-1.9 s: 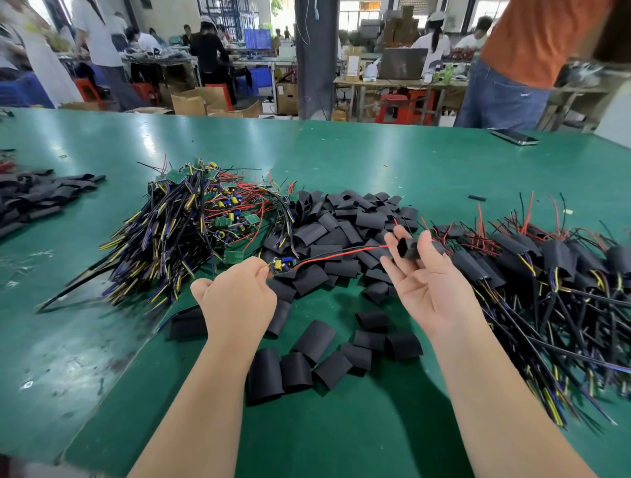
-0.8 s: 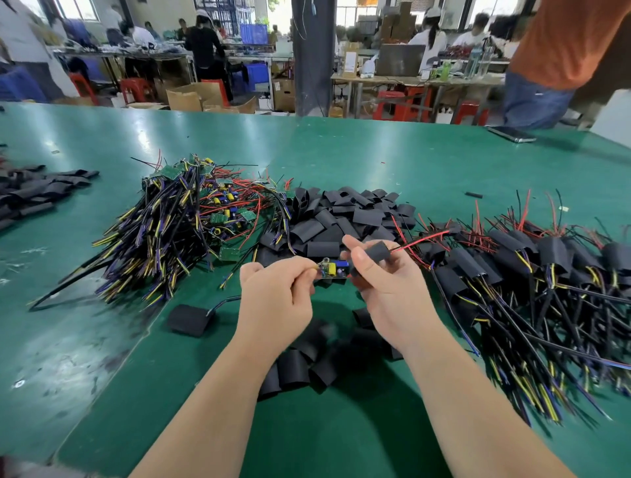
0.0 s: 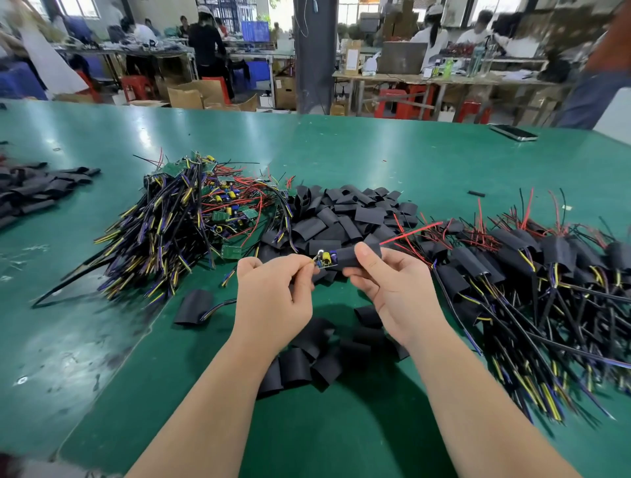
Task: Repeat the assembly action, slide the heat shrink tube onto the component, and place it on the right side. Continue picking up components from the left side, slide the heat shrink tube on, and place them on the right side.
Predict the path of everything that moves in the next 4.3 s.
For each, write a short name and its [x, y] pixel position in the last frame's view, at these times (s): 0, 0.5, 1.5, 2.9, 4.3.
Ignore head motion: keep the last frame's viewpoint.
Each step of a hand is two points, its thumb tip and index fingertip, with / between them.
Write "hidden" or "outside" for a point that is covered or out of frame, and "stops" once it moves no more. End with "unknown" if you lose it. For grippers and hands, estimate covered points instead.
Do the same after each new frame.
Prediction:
small circuit board with wires: [327, 259] [338, 262] [493, 232] hidden hidden
black heat shrink tube: [357, 255] [351, 258] [493, 231] hidden hidden
small circuit board with wires: hidden hidden hidden [267, 219] [334, 270]
left hand: [303, 265]/[313, 278] [320, 271]/[325, 266] [246, 284]/[231, 258] [217, 263]/[235, 268] [318, 262]/[329, 260]
right hand: [356, 250]/[351, 257] [342, 261]/[349, 234] [491, 237]/[495, 224] [397, 258]/[385, 252] [337, 259]/[350, 271]

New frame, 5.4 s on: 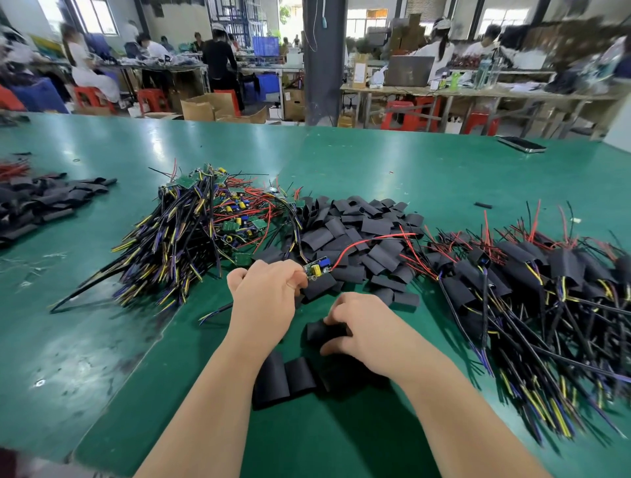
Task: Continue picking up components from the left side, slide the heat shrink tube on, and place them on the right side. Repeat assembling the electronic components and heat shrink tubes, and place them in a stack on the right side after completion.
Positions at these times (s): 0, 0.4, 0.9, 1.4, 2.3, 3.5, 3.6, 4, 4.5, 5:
small circuit board with wires: [317, 268] [317, 269] [316, 262] [324, 271] [337, 278] [338, 278] [350, 266] [470, 219] [462, 259] [462, 259]
black heat shrink tube: [323, 334] [328, 331] [432, 239] [432, 230] [368, 267] [343, 277] [355, 264] [470, 214] [461, 257] [461, 256]
left hand: [288, 270]/[304, 284] [287, 268]/[302, 287] [289, 267]/[307, 281] [296, 273]/[313, 288] [309, 270]/[325, 290] [321, 278]/[314, 256] [321, 271]/[312, 252] [268, 258]/[276, 254] [251, 285]/[242, 260] [283, 245]/[281, 230]
right hand: [314, 345]/[322, 316] [316, 344]/[314, 304] [444, 239]/[420, 235] [449, 228]/[423, 222] [365, 274]/[359, 257] [334, 285]/[332, 254] [345, 272]/[350, 241] [481, 220]/[487, 220] [456, 260]/[450, 243] [393, 276]/[382, 268]

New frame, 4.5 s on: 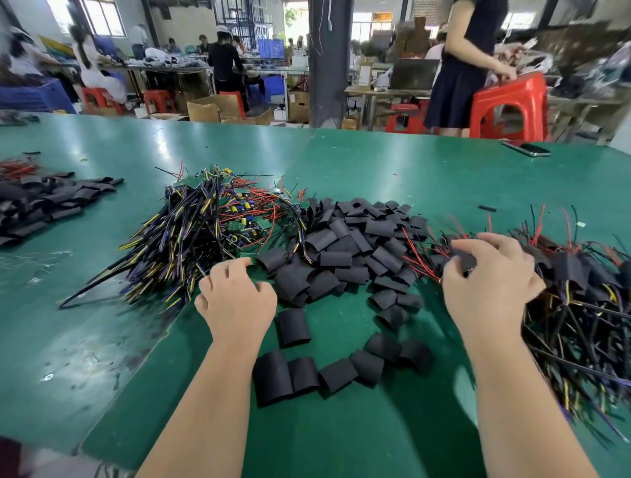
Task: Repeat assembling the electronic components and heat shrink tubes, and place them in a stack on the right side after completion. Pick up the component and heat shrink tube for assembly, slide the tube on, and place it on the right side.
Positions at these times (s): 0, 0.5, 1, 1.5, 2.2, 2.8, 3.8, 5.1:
small circuit board with wires: hidden hidden hidden hidden hidden hidden [246, 237] [266, 233]
left hand: [255, 284]/[246, 260] [286, 245]/[285, 230] [282, 234]/[284, 244] [306, 181]/[309, 188] [250, 281]/[246, 268] [311, 271]/[269, 279] [231, 255]/[234, 242] [271, 247]/[283, 241]
right hand: [459, 262]/[453, 245] [395, 277]/[385, 269] [384, 280]/[373, 272] [372, 276]/[362, 256] [338, 303]/[343, 292] [343, 295]/[343, 291] [354, 282]/[342, 276] [345, 298]/[333, 291]

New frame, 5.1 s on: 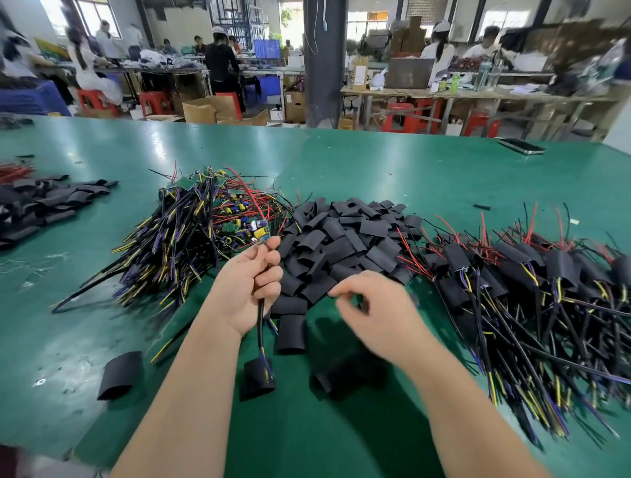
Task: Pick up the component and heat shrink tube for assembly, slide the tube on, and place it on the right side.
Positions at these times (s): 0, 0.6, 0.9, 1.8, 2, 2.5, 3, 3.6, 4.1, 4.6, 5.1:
small circuit board with wires: [260, 235] [286, 243] [321, 263] [352, 279] [350, 279] [332, 277] [336, 295] [336, 273] [342, 283] stops
black heat shrink tube: hidden [336, 309] [400, 266] [377, 294] [374, 293] [424, 251] [452, 247] [371, 266] [371, 267] [367, 269] [356, 277]
left hand: [265, 248]/[277, 242] [276, 256]/[299, 255] [305, 269]/[312, 287] [342, 281]/[344, 286] [336, 282]/[343, 281] [314, 278]/[330, 289] [322, 293]/[330, 309] [321, 275]/[333, 288] [328, 287]/[335, 299] [324, 283]/[329, 297] [327, 287]/[333, 301]
right hand: [339, 299]/[327, 292] [334, 314]/[323, 297] [379, 273]/[416, 284] [350, 273]/[354, 276] [346, 275]/[350, 272] [431, 238]/[422, 237] [459, 229]/[441, 228] [369, 267]/[369, 246] [366, 262]/[368, 254] [368, 269]/[365, 254] [356, 271]/[355, 268]

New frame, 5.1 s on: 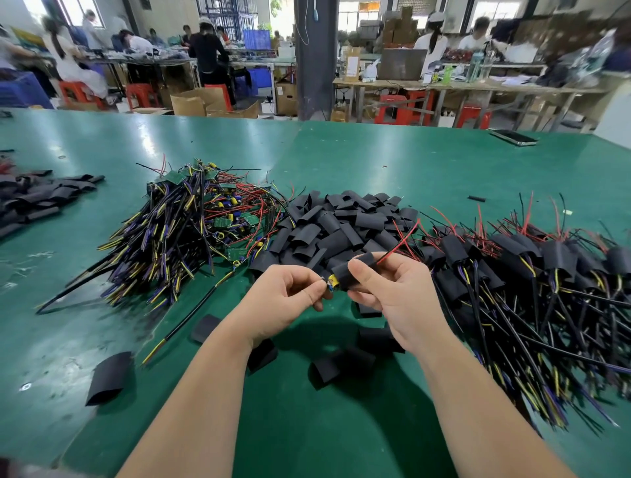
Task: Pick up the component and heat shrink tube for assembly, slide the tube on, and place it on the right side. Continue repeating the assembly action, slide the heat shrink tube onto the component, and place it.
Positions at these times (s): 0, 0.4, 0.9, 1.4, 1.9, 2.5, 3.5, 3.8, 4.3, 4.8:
small circuit board with wires: [337, 280] [339, 283] [362, 251] [496, 217] [429, 257] [407, 270] hidden hidden hidden hidden
black heat shrink tube: [353, 271] [343, 281] [367, 248] [494, 214] [428, 256] [407, 269] hidden hidden hidden hidden
small circuit board with wires: [241, 260] [241, 260] [241, 260] hidden hidden [291, 245] [302, 248] [317, 265] [319, 272] [318, 263]
black heat shrink tube: hidden hidden hidden hidden hidden hidden [409, 252] [433, 235] [440, 233] [386, 242]
left hand: [323, 282]/[330, 296] [327, 290]/[329, 307] [329, 264]/[334, 285] [248, 253]/[257, 261] [235, 271]/[233, 271] [277, 253]/[279, 252] [299, 257]/[291, 232] [314, 276]/[316, 260] [312, 284]/[317, 267] [318, 272]/[318, 258]
right hand: [353, 265]/[353, 262] [339, 284]/[341, 260] [365, 250]/[375, 235] [486, 229]/[486, 207] [413, 256]/[403, 248] [327, 301]/[302, 274] [386, 251]/[404, 228] [430, 238]/[434, 223] [449, 224]/[437, 226] [389, 250]/[388, 227]

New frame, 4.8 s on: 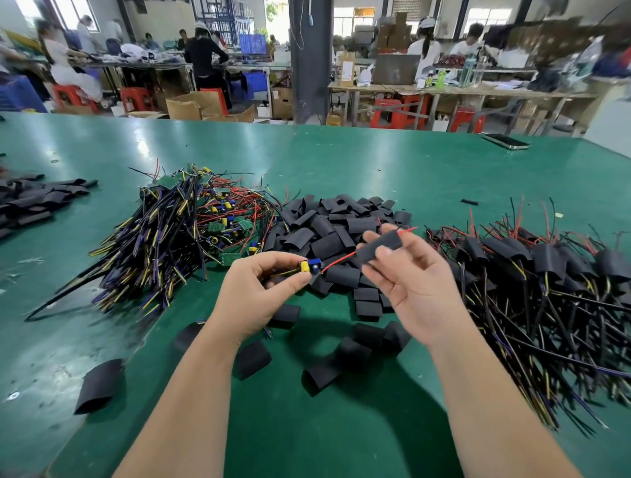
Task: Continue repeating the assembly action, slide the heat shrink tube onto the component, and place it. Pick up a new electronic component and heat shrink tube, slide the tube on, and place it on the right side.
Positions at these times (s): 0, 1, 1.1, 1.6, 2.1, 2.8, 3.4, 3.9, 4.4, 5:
small circuit board with wires: [311, 267] [319, 271] [320, 272] [324, 279] [328, 274] [333, 260] [457, 248] hidden hidden hidden
black heat shrink tube: [379, 246] [346, 266] [345, 265] [330, 278] [335, 273] [342, 258] [459, 246] hidden hidden hidden
small circuit board with wires: [253, 246] [253, 246] [253, 246] [253, 246] [253, 246] [253, 246] [253, 246] [267, 218] [345, 253] [326, 261]
left hand: [311, 276]/[311, 263] [319, 281]/[322, 268] [320, 283]/[322, 270] [305, 284]/[322, 264] [312, 274]/[306, 246] [303, 259]/[284, 232] [257, 274]/[241, 273] [251, 242]/[251, 244] [293, 258]/[305, 248] [312, 261]/[316, 256]
right hand: [381, 254]/[380, 231] [343, 273]/[342, 257] [340, 273]/[343, 259] [325, 286]/[328, 268] [342, 266]/[351, 239] [339, 263]/[360, 249] [448, 243]/[452, 232] [377, 266]/[367, 262] [358, 257]/[355, 239] [335, 272]/[349, 245]

